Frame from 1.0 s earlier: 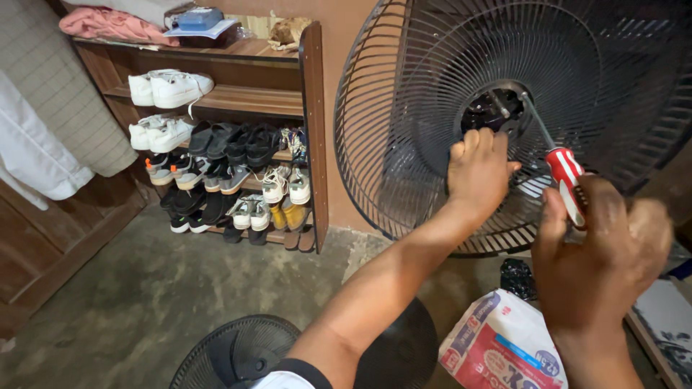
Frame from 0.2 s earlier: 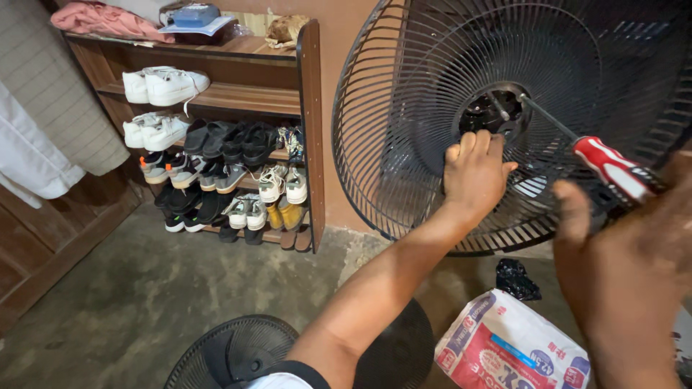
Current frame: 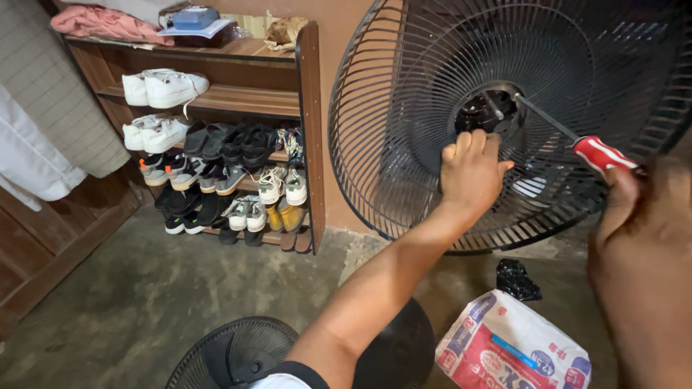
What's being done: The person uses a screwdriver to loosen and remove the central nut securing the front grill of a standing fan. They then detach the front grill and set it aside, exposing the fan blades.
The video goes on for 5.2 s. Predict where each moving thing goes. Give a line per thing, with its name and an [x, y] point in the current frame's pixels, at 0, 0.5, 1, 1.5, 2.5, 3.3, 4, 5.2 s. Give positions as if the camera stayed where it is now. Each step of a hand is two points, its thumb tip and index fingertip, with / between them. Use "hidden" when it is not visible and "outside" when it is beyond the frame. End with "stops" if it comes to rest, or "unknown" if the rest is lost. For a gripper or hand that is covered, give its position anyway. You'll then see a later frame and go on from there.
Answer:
red and white handled screwdriver: [591, 150] [591, 152] [592, 149] [591, 151] [589, 146] [577, 178] [588, 224] [359, 288]
round black fan grill with center hole: [491, 115] [490, 116] [492, 115] [491, 115] [491, 113] [492, 124] [478, 130] [213, 290]
left hand: [512, 166]/[497, 141] [511, 168]/[495, 141] [512, 169]/[497, 144] [511, 169]/[495, 144] [509, 167]/[495, 142] [507, 169]/[499, 142] [507, 184]/[493, 154] [261, 326]/[241, 315]
right hand: [623, 199]/[640, 183] [619, 183]/[653, 156] [622, 186]/[665, 157] [610, 190]/[648, 180] [595, 186]/[646, 168] [611, 226]/[586, 207] [608, 282]/[618, 270] [381, 319]/[392, 304]

